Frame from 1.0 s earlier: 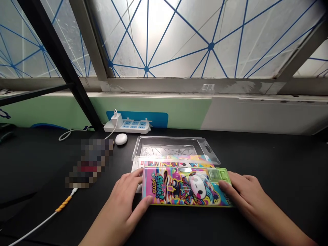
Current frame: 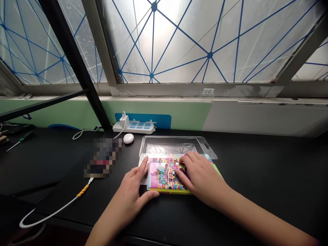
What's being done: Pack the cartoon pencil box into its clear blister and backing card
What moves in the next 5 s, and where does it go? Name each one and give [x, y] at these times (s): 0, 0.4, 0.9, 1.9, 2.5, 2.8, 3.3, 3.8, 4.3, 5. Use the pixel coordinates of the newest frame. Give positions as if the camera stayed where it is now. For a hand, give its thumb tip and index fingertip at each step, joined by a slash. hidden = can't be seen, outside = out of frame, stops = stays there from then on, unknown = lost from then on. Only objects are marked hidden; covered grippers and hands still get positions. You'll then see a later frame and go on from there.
green cartoon pencil box: [181, 177] [183, 177] [183, 178] [186, 179] [188, 174] [178, 136] [173, 146] [173, 145] [165, 143] [162, 151]
clear plastic blister: [176, 147] [176, 147] [176, 147] [176, 147] [176, 147] [176, 147] [175, 145] [178, 145] [170, 142] [167, 151]
colorful cartoon backing card: [177, 167] [177, 167] [177, 167] [177, 167] [177, 167] [177, 167] [177, 167] [185, 169] [189, 180] [215, 164]
left hand: [152, 187]/[147, 157] [151, 188]/[147, 156] [151, 188]/[144, 155] [148, 180]/[150, 163] [157, 189]/[149, 156] [157, 147]/[147, 128] [155, 155]/[152, 142] [174, 158]/[172, 143] [166, 151]/[165, 141] [166, 148]/[162, 150]
right hand: [177, 168]/[181, 167] [175, 166]/[181, 167] [174, 166]/[181, 167] [224, 204]/[214, 165] [221, 187]/[218, 157] [202, 145]/[201, 129] [196, 151]/[191, 140] [189, 204]/[176, 173] [188, 181]/[185, 168] [210, 149]/[218, 156]

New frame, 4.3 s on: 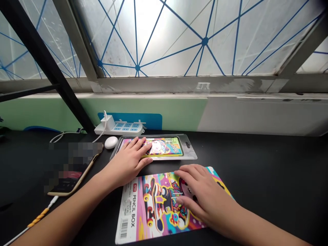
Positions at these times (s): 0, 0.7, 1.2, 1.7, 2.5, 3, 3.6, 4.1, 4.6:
green cartoon pencil box: [152, 147] [146, 158] [146, 163] [145, 164] [167, 173] [170, 174] hidden hidden hidden
clear plastic blister: [155, 148] [150, 160] [149, 165] [149, 167] [168, 174] [162, 176] hidden hidden hidden
colorful cartoon backing card: [173, 204] [210, 176] [216, 179] [229, 174] [215, 181] [222, 181] [175, 176] [177, 177] [180, 175]
left hand: [151, 157]/[153, 145] [151, 154]/[147, 157] [152, 158]/[152, 151] [151, 159]/[153, 150] [153, 152]/[157, 153] [117, 132]/[138, 136] [127, 136]/[137, 137] [139, 153]/[141, 143] [141, 142]/[142, 143]
right hand: [176, 198]/[174, 179] [203, 155]/[214, 163] [197, 159]/[201, 161] [208, 156]/[215, 158] [196, 162]/[203, 166] [199, 164]/[198, 155] [145, 163]/[151, 150] [193, 152]/[194, 155] [193, 155]/[203, 159]

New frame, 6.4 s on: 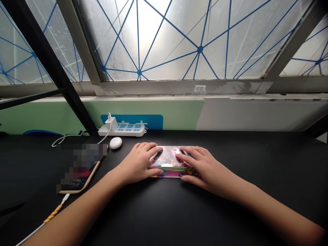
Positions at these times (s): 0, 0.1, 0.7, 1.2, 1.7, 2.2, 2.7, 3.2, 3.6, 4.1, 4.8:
green cartoon pencil box: [170, 158] [170, 158] [176, 156] [176, 156] [176, 153] hidden hidden hidden [167, 155] [167, 155] [172, 157]
clear plastic blister: [171, 159] [171, 159] [177, 157] [178, 157] [177, 154] hidden hidden hidden [167, 156] [172, 157] [174, 158]
colorful cartoon backing card: [171, 169] [171, 169] [177, 151] [177, 149] [177, 145] [174, 155] [175, 154] [175, 153] [190, 155] [204, 159] [220, 159]
left hand: [160, 171]/[163, 151] [160, 171]/[163, 151] [161, 166]/[173, 150] [165, 166]/[172, 149] [165, 159]/[163, 138] [163, 166]/[162, 161] [161, 162]/[158, 142] [139, 141]/[139, 136] [139, 141]/[138, 137] [143, 143]/[144, 142] [166, 170]/[166, 149]
right hand: [183, 177]/[175, 158] [181, 178]/[173, 157] [189, 155]/[191, 145] [196, 153]/[192, 146] [193, 159]/[192, 145] [187, 167]/[180, 163] [181, 180]/[173, 155] [181, 178]/[172, 155] [199, 176]/[188, 157] [179, 182]/[174, 156] [197, 179]/[189, 161]

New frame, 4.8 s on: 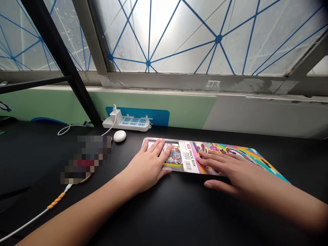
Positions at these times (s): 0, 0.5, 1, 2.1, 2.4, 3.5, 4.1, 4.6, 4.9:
green cartoon pencil box: [177, 155] [173, 151] [159, 146] [175, 147] stops
clear plastic blister: [179, 156] [174, 153] [163, 148] [176, 147] stops
colorful cartoon backing card: [231, 161] [226, 160] [223, 154] [219, 206] [203, 199] [189, 181] [184, 180] [179, 176] [175, 175]
left hand: [170, 168]/[171, 147] [158, 158]/[167, 143] [160, 158]/[157, 139] [157, 141]/[160, 131] [159, 148]/[161, 139] unknown
right hand: [203, 181]/[195, 161] [189, 169]/[180, 152] [197, 161]/[190, 149] [191, 220]/[161, 200] [162, 234]/[156, 197] [151, 194]/[153, 174] [151, 197]/[151, 176] [158, 191]/[146, 178] [157, 190]/[146, 178]

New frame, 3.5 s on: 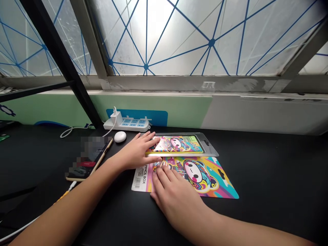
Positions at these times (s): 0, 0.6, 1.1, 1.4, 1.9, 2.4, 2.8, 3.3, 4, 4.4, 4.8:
green cartoon pencil box: [174, 144] [174, 144] [174, 144] [174, 144] [174, 144] [170, 143] [171, 143] [170, 142] [175, 176] [178, 178] [182, 184]
colorful cartoon backing card: [184, 176] [181, 175] [175, 171] [173, 170] stops
right hand: [151, 190]/[152, 172] [151, 193]/[150, 174] [157, 187]/[146, 175] [156, 186]/[145, 175] [156, 185]/[146, 177] [184, 144]/[184, 136] [184, 146]/[185, 137] [185, 149]/[190, 136] [219, 188]/[209, 186] [209, 199]/[206, 171] [217, 171]/[216, 167]

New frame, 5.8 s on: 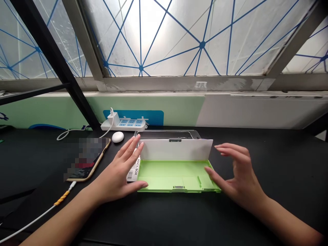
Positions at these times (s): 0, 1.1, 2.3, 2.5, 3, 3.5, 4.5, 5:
left hand: [145, 178]/[145, 144] [142, 181]/[143, 148] [150, 187]/[151, 156] [150, 198]/[149, 151] [149, 191]/[145, 146] [149, 189]/[145, 145] [146, 192]/[149, 153] [145, 177]/[149, 154]
right hand: [209, 166]/[217, 148] [198, 185]/[196, 158] [204, 165]/[202, 162] [201, 164]/[199, 162] [175, 162]/[173, 161] [179, 157]/[174, 160] [224, 199]/[208, 157] [223, 198]/[207, 159]

